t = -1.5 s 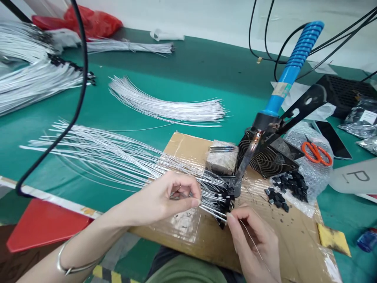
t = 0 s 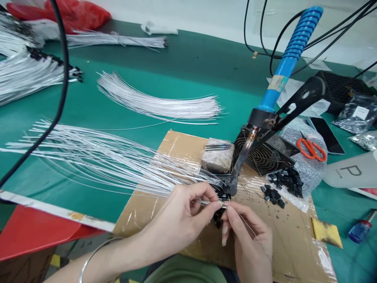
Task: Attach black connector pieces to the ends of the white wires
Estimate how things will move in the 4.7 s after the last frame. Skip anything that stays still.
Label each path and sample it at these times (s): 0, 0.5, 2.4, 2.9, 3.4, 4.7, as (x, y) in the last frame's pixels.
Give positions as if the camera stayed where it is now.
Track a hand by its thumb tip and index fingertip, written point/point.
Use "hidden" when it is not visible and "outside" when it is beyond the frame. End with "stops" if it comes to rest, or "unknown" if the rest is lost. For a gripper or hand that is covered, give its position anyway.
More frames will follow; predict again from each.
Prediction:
pair of white wires: (203, 202) (203, 204) hidden hidden (199, 194) (205, 203)
thin solder wire: (252, 231) (254, 232) (280, 238) (288, 243) hidden (254, 226)
small black connector: (224, 205) (224, 208) (233, 209) (238, 208) hidden (226, 205)
right hand: (229, 208)/(224, 206) (230, 209)/(224, 211) (239, 210)/(230, 209) (256, 210)/(231, 206) (259, 209)/(237, 211) (231, 210)/(226, 212)

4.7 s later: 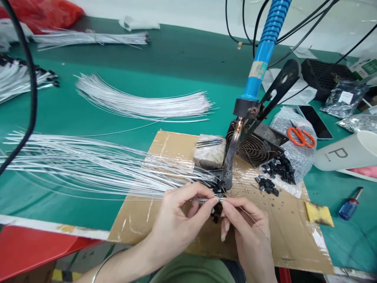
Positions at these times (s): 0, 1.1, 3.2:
pair of white wires: (199, 200) (201, 202) (193, 191)
left hand: (213, 197)/(214, 206) (211, 200)/(214, 210) (213, 196)/(206, 189)
right hand: (224, 203)/(220, 206) (225, 203)/(220, 210) (273, 186)/(277, 179)

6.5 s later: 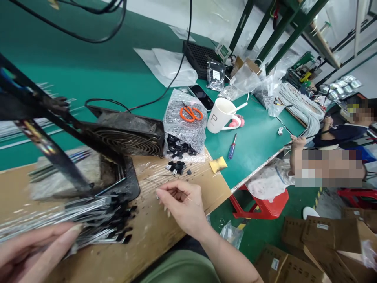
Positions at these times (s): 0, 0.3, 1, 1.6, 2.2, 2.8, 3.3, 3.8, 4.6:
pair of white wires: hidden hidden (63, 248) (57, 246) (49, 252) (51, 252) (46, 253) (61, 243) (56, 228)
thin solder wire: hidden hidden (149, 210) (144, 212) (136, 221) (139, 221) (139, 221) (137, 221) (133, 222)
small black connector: hidden hidden (116, 215) (100, 218) (93, 224) (94, 225) (93, 225) (101, 218) (94, 206)
right hand: (154, 193)/(155, 197) (151, 198)/(152, 202) (115, 213)/(119, 215) (109, 211)/(110, 212) (103, 218)/(95, 219) (105, 217)/(95, 220) (105, 217)/(98, 218) (128, 198)/(113, 198) (112, 206)/(118, 220)

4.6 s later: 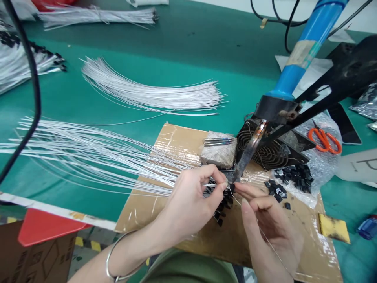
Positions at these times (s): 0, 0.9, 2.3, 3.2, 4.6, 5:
thin solder wire: (263, 234) (270, 228) (268, 227) (268, 228) stops
right hand: (245, 200)/(244, 215) (248, 193)/(250, 210) (247, 192)/(248, 210) (247, 193)/(247, 209) stops

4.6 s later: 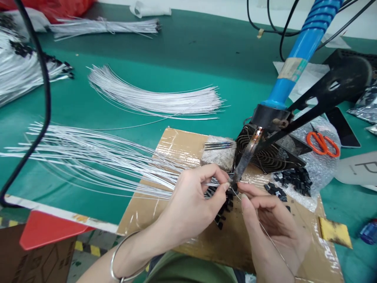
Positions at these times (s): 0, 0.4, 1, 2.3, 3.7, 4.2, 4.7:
thin solder wire: (265, 231) (264, 232) (263, 232) hidden (259, 237) stops

